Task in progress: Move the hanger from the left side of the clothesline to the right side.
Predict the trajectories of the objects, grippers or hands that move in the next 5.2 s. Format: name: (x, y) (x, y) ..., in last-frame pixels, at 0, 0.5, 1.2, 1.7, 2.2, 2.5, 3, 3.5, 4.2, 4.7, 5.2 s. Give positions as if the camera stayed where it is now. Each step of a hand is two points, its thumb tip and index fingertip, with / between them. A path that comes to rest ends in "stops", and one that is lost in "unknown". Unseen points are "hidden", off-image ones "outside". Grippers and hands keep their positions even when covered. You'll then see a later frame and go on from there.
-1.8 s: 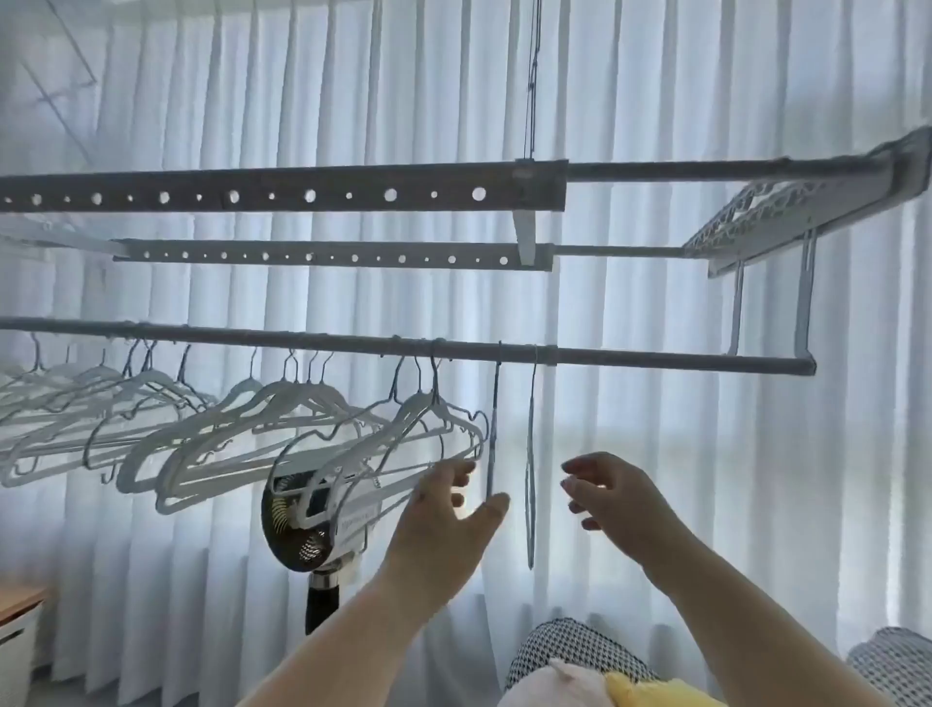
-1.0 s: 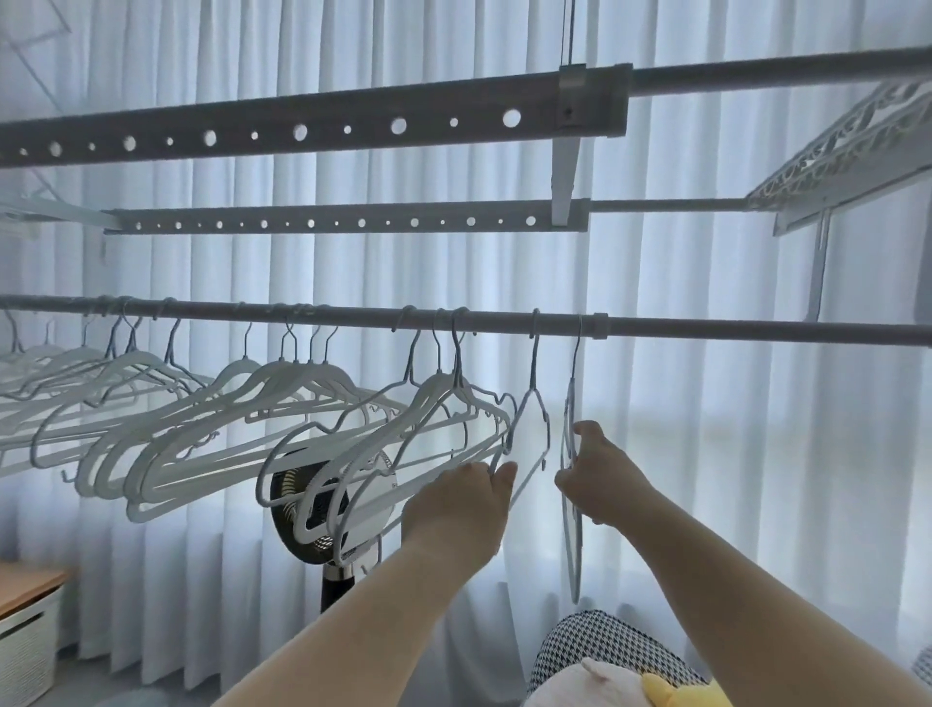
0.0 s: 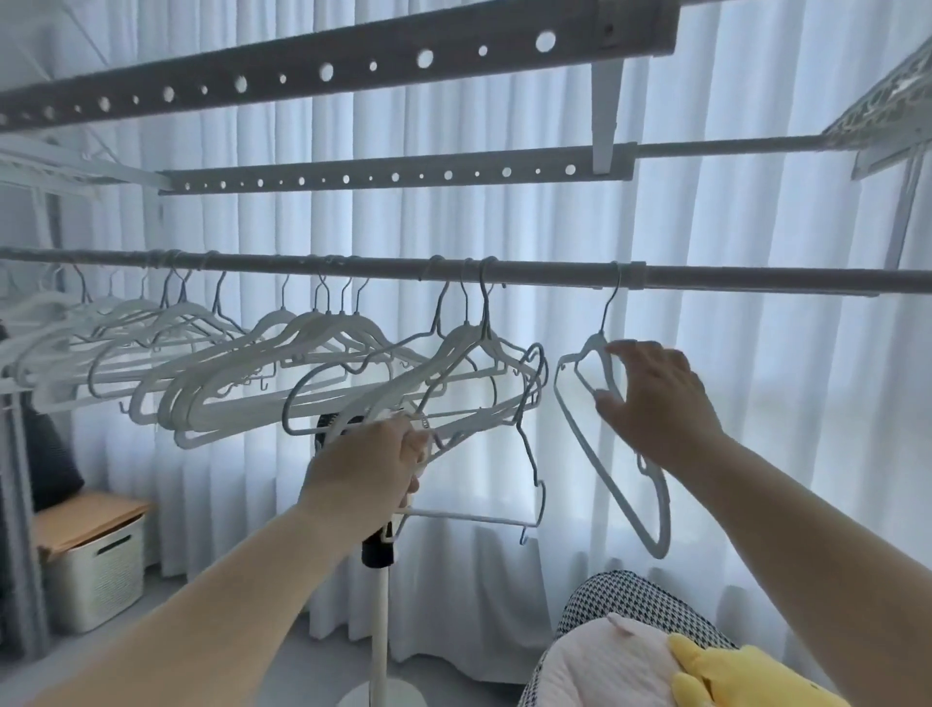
white plastic hanger: (615, 437) (584, 388) (584, 388) (559, 414) (615, 432) (613, 438) (607, 446) (609, 439) (563, 422) stops
grey wire hanger: (473, 459) (355, 684) outside outside (479, 499) (501, 455) (523, 424) (532, 441) (559, 436) (527, 445) (500, 428)
grey wire hanger: (463, 391) (463, 391) (463, 391) (463, 391) (463, 391) (463, 391) (463, 391) (463, 391) (463, 391) (454, 422) (480, 424)
white plastic hanger: hidden hidden hidden hidden hidden hidden hidden (467, 422) (467, 422) (467, 422) (449, 415)
left hand: (419, 417)/(422, 461) (140, 528)/(86, 609) outside outside/(396, 697) (500, 429)/(510, 442) (517, 370)/(527, 381) (535, 347)/(539, 329) (546, 358)/(546, 354) (473, 375)/(460, 344) (439, 376)/(442, 350) (419, 360)/(414, 360)
right hand: (597, 386)/(603, 339) (454, 449)/(443, 444) (301, 490)/(275, 527) (477, 398)/(474, 428) (609, 399)/(634, 363) (616, 406)/(612, 385) (600, 395)/(599, 367) (596, 390)/(599, 363) (518, 310)/(518, 276) (467, 286)/(475, 250) (516, 285)/(512, 249)

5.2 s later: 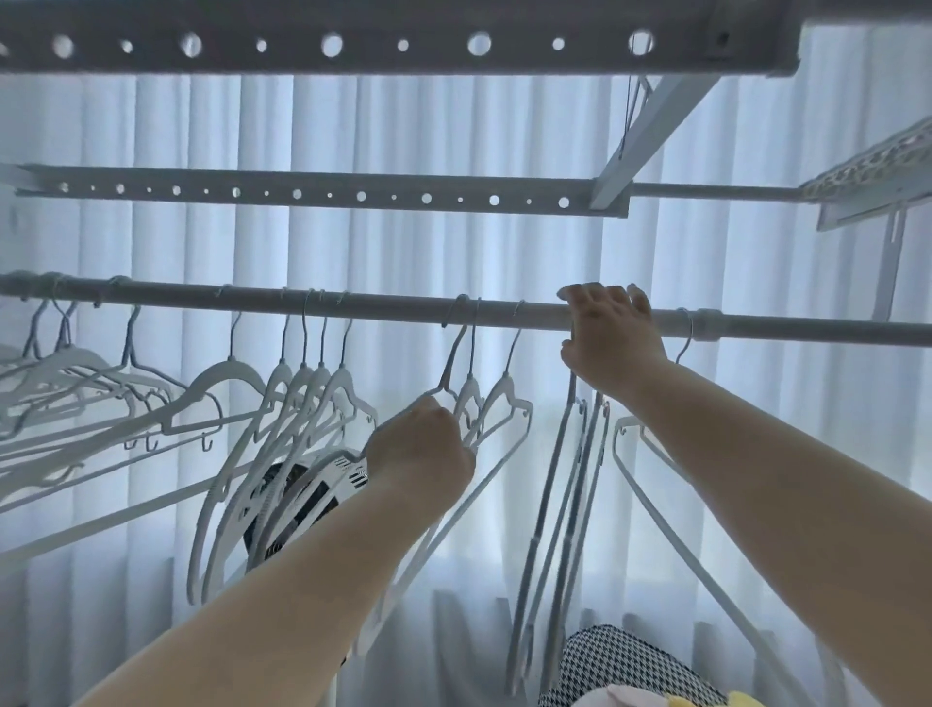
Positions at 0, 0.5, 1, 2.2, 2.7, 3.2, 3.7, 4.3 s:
grey wire hanger: (582, 525) (663, 537) (674, 533) (697, 526) stops
grey wire hanger: (546, 518) (625, 537) (625, 534) (663, 529) stops
white plastic hanger: (459, 488) (486, 456) (474, 526) outside outside outside (412, 559) (461, 496)
left hand: (458, 434)/(442, 430) (477, 411)/(474, 406) (474, 471)/(468, 488) outside unknown
right hand: (574, 334)/(559, 289) (621, 332)/(591, 287) (620, 340)/(589, 302) outside outside (571, 615)/(540, 561) (620, 374)/(610, 322) (612, 341)/(603, 300)

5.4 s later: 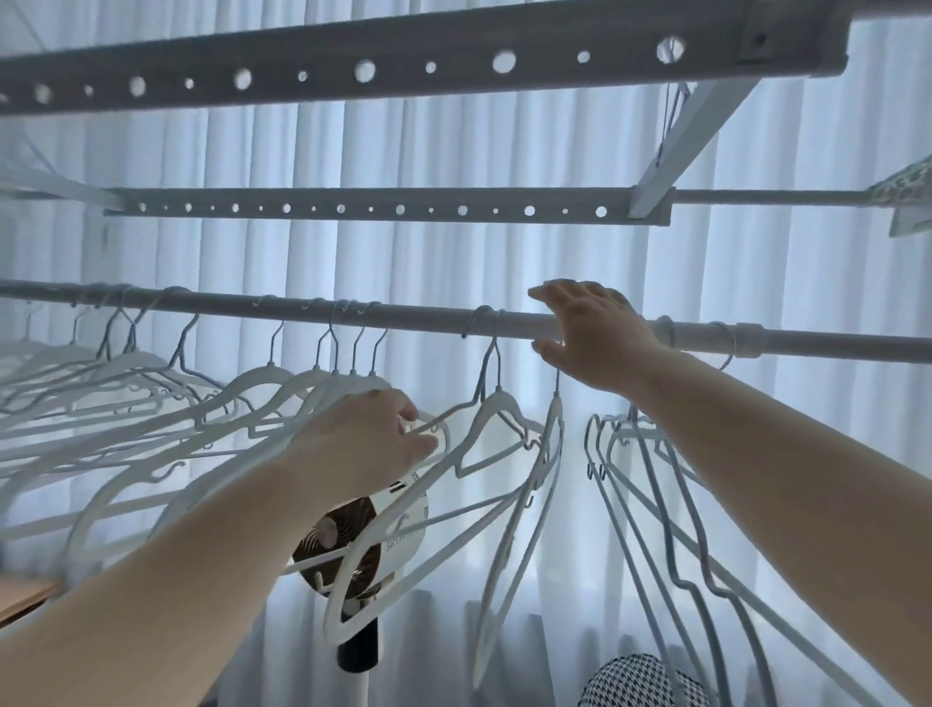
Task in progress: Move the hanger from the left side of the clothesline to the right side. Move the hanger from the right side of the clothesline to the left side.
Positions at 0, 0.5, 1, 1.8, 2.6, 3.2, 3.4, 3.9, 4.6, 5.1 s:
white plastic hanger: (524, 518) (527, 511) (571, 511) stops
white plastic hanger: (444, 503) (451, 501) (499, 502) (501, 534) stops
grey wire hanger: (430, 459) (425, 461) (416, 438) (319, 629) hidden hidden hidden outside (385, 484) (395, 493)
left hand: (439, 427)/(421, 410) (381, 456)/(387, 482) (394, 414)/(399, 434) (269, 584)/(275, 621) unknown
right hand: (529, 333)/(523, 279) (488, 336)/(495, 304) (515, 341)/(515, 309) (441, 421)/(419, 362) outside unknown

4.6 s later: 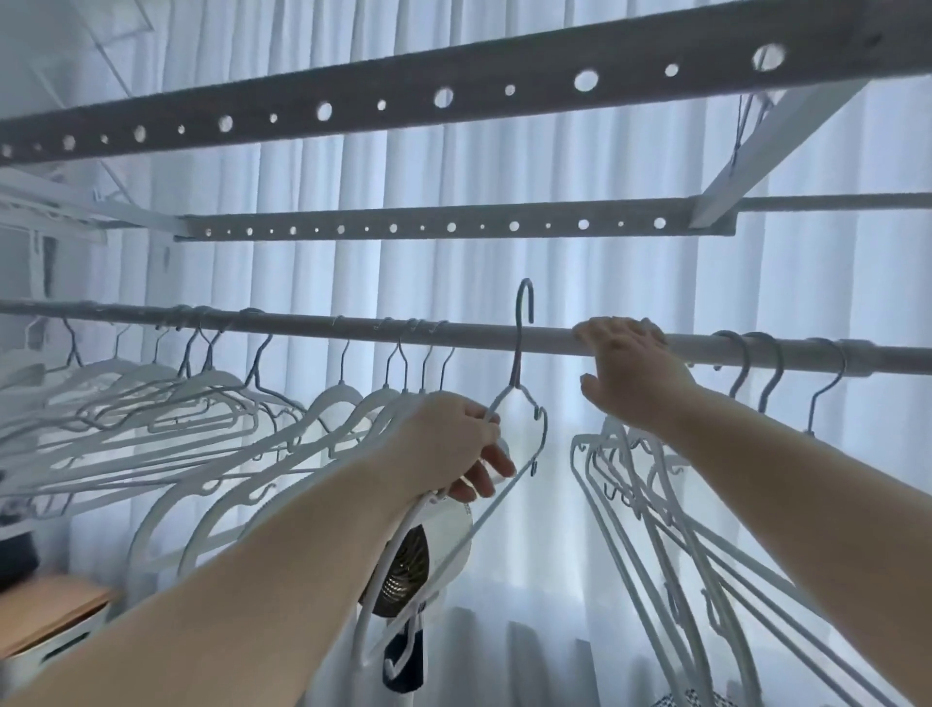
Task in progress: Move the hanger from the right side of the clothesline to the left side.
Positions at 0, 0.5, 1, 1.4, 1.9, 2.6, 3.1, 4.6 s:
grey wire hanger: (466, 503) (470, 512) (475, 519) (512, 532) (532, 543) (565, 517) stops
white plastic hanger: (372, 476) (372, 476) (372, 476) (372, 476) (391, 472) (417, 466) (457, 459) outside
left hand: (493, 426)/(507, 431) (493, 448)/(507, 452) (504, 458)/(514, 465) (494, 447)/(488, 427) (367, 456)/(368, 411) (372, 450)/(380, 457) (424, 444)/(431, 449) outside
right hand: (588, 362)/(570, 318) (566, 355)/(556, 319) (564, 362)/(554, 322) (571, 364)/(561, 322) (513, 353)/(510, 323) (548, 351)/(527, 314) (565, 355)/(540, 311) (149, 645)/(100, 667)

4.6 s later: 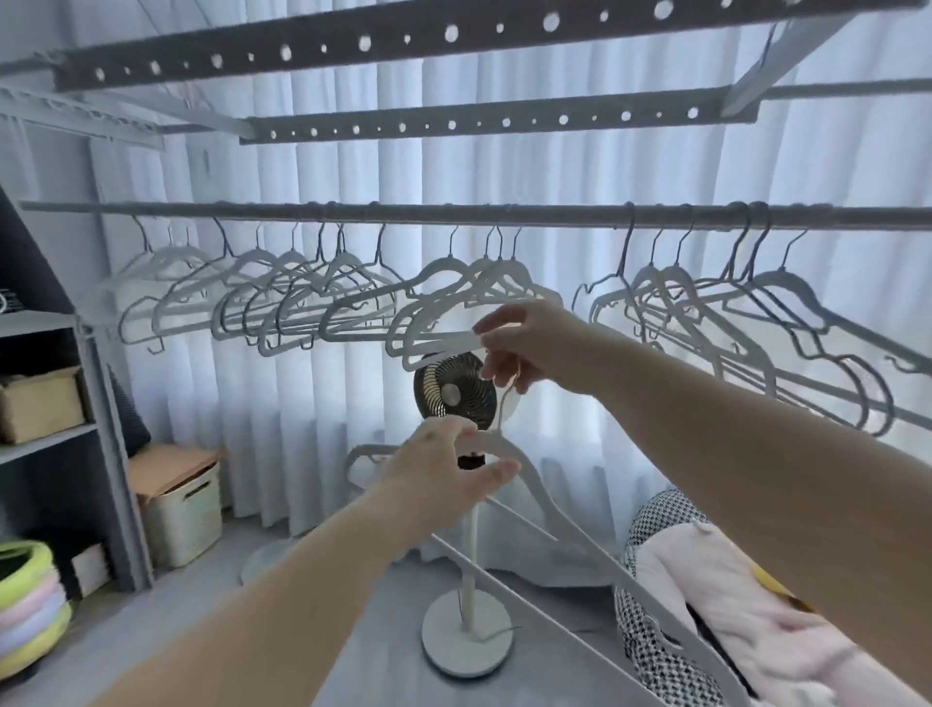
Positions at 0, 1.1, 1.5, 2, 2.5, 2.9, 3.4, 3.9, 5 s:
white plastic hanger: (532, 539) (517, 353) (545, 331) (562, 326) (587, 321) (611, 322) (620, 325) (619, 346) (619, 346)
white plastic hanger: hidden hidden hidden hidden (492, 298) (488, 320) (485, 325) (496, 316) (531, 337)
left hand: (518, 461)/(495, 430) (547, 298)/(553, 299) (562, 273)/(569, 283) (583, 273)/(573, 279) (577, 291)/(564, 290) (517, 204)/(514, 202) (516, 278)/(494, 275) (518, 267)/(509, 280) (549, 309)/(542, 318)
right hand: (480, 339)/(476, 338) (632, 236)/(609, 215) (628, 228)/(612, 203) (601, 214)/(588, 181) (577, 216)/(566, 207) (589, 213)/(581, 202) (597, 216)/(589, 203) (613, 221)/(601, 203) (626, 250)/(600, 226)

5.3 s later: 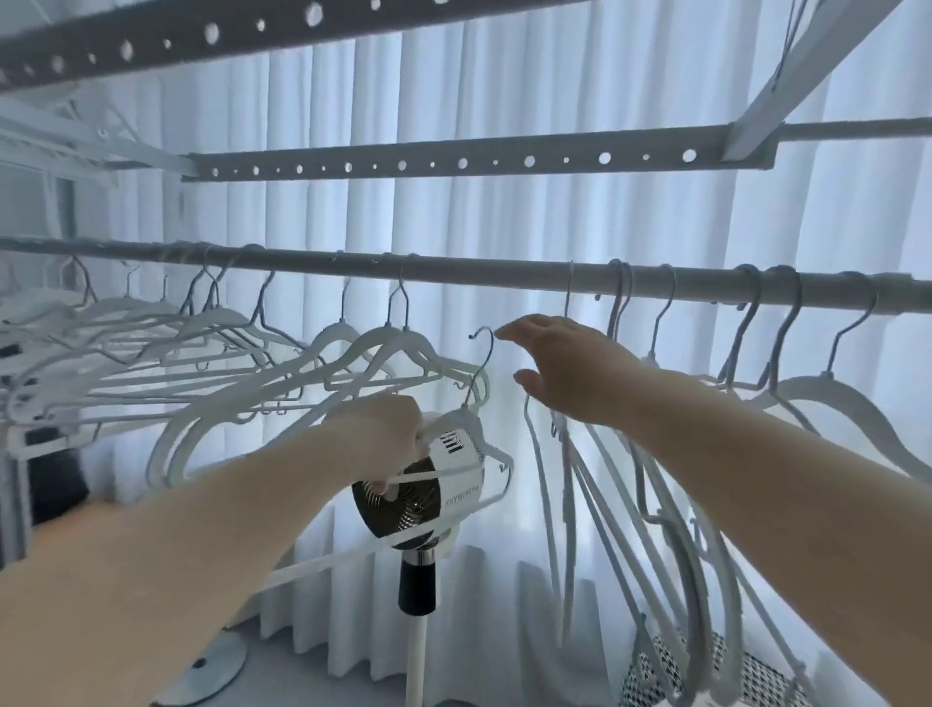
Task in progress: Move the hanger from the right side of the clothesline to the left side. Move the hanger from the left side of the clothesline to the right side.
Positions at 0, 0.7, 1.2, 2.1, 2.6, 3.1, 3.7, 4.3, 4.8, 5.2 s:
white plastic hanger: (558, 503) (558, 503) (558, 503) (558, 503) (492, 461) (522, 458) hidden hidden hidden hidden
white plastic hanger: (408, 496) outside outside (251, 574) (410, 413) (446, 434) (476, 450) stops
white plastic hanger: hidden (383, 391) (383, 391) (383, 391) (383, 391) (383, 391) (383, 391) (432, 441) (469, 444) (442, 463)
white plastic hanger: hidden (330, 394) (330, 394) (330, 394) (330, 394) (330, 394) (330, 394) (324, 404) (364, 414) (302, 479)
left hand: (425, 437)/(404, 463) (149, 608)/(195, 555) outside (276, 486)/(305, 492) (418, 345)/(436, 355) (462, 367)/(472, 387) (378, 339)/(365, 323) (326, 379)/(337, 395) (366, 387)/(376, 402) (314, 436)/(329, 460)
right hand: (512, 363)/(485, 319) (270, 453)/(262, 460) (271, 502)/(236, 521) (419, 429)/(436, 452) (553, 299)/(537, 257) (536, 296)/(536, 257) (423, 262)/(417, 237) (420, 275)/(431, 260) (448, 285)/(470, 264) (397, 312)/(395, 274)

